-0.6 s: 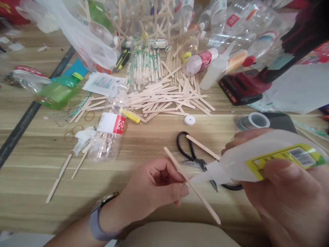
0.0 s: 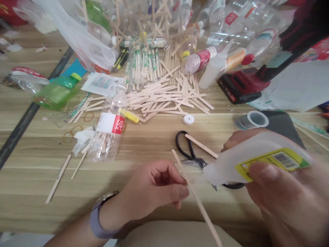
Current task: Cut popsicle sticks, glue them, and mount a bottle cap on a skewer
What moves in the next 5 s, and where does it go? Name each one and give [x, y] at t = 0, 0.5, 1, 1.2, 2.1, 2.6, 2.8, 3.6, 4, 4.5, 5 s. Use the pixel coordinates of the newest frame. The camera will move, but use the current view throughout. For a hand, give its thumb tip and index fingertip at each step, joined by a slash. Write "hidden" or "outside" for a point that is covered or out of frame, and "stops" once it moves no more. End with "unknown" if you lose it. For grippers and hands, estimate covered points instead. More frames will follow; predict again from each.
white glue bottle with yellow label: [252, 159] [263, 155] [260, 159] [260, 161] [269, 169] [268, 169] [269, 168] [265, 163] [265, 166] [261, 166] [260, 165]
skewer with popsicle stick crosspiece: [188, 183] [187, 185] [190, 187] [191, 187] [189, 187] [188, 188] [189, 188] [189, 191] [193, 192] [192, 191] [189, 192]
left hand: [192, 191]/[177, 188] [195, 191]/[175, 189] [195, 192]/[183, 191] [196, 192]/[183, 190] [194, 197]/[177, 189] [195, 198]/[180, 188] [195, 200]/[180, 190] [196, 199]/[179, 195] [198, 202]/[185, 197] [197, 201]/[186, 198] [196, 205]/[176, 194]
right hand: [245, 154]/[233, 147] [268, 157]/[238, 142] [271, 162]/[237, 145] [269, 161]/[234, 145] [271, 174]/[238, 150] [269, 175]/[237, 152] [270, 175]/[239, 152] [275, 170]/[240, 149] [272, 173]/[237, 151] [272, 174]/[236, 152] [266, 170]/[236, 152]

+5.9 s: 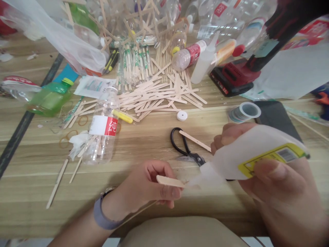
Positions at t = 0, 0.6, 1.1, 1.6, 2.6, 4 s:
white glue bottle with yellow label: [248, 155] [247, 156] hidden hidden [242, 156] [242, 161]
left hand: [186, 197]/[169, 190] [185, 193]/[171, 190] [184, 190]/[177, 189] [184, 190]/[177, 189] [185, 197]/[171, 189] [189, 198]/[173, 190]
right hand: [251, 161]/[223, 145] [259, 164]/[228, 144] unknown

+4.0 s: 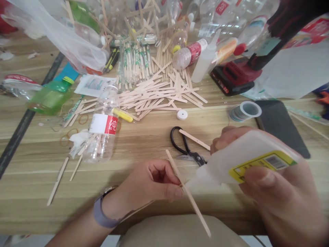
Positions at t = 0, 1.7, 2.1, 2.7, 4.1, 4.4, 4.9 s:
white glue bottle with yellow label: [242, 159] [245, 157] [253, 156] [248, 155] [213, 117] stops
skewer with popsicle stick crosspiece: [183, 185] [185, 185] [184, 182] [186, 185] [184, 178] [183, 176] [181, 173]
wooden popsicle stick: [196, 141] [196, 141] [196, 141] [196, 141] [196, 141] [197, 149] [189, 152]
left hand: [189, 196]/[173, 189] [187, 194]/[174, 190] [187, 188]/[173, 187] [188, 189]/[180, 190] [186, 181]/[176, 183] [185, 181]/[176, 179] [181, 170]/[176, 179]
right hand: [250, 170]/[223, 149] [250, 164]/[225, 146] [258, 163]/[227, 143] [247, 162]/[228, 140] [213, 126]/[216, 118] [207, 143]/[205, 141] [196, 148]/[197, 153]

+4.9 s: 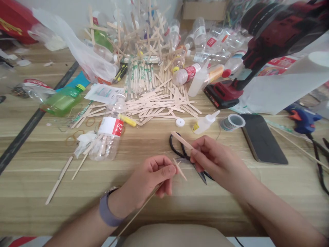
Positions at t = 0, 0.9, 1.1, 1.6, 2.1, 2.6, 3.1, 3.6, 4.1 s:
skewer with popsicle stick crosspiece: [179, 169] [177, 165] [177, 164] [176, 164] [176, 166] [176, 170] [177, 171] [177, 173] [175, 176]
wooden popsicle stick: [187, 144] [174, 153] [175, 153] [175, 156] [176, 160] [176, 164] [177, 168] [177, 168] [180, 168]
left hand: [180, 165]/[175, 176] [177, 161]/[169, 173] [177, 161]/[169, 173] [176, 160]/[170, 171] [177, 161]/[171, 173] [176, 166]/[169, 175] [179, 166]/[168, 176] [177, 168]/[170, 177] [176, 169]/[172, 178]
right hand: [192, 150]/[193, 155] [181, 159]/[184, 163] [182, 160]/[185, 164] [183, 163]/[181, 166] [189, 169]/[178, 171] [190, 174]/[179, 177] [188, 179]/[177, 178] [186, 181]/[175, 179] [188, 169]/[176, 163]

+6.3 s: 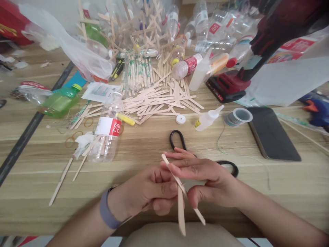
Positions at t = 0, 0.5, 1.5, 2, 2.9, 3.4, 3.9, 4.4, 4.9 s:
skewer with popsicle stick crosspiece: [180, 188] [180, 195] [180, 190] stops
left hand: [185, 183]/[177, 203] [185, 194]/[181, 209] [185, 186]/[181, 205] [183, 188]/[179, 204] [185, 191]/[180, 210] [186, 192]/[182, 210] [187, 192]/[180, 208] [186, 192]/[184, 206] [185, 192]/[181, 205]
right hand: [188, 210]/[168, 165] [189, 217]/[172, 179] [189, 208]/[169, 168] [190, 212]/[170, 170] [191, 214]/[171, 172] [190, 212]/[170, 172] stops

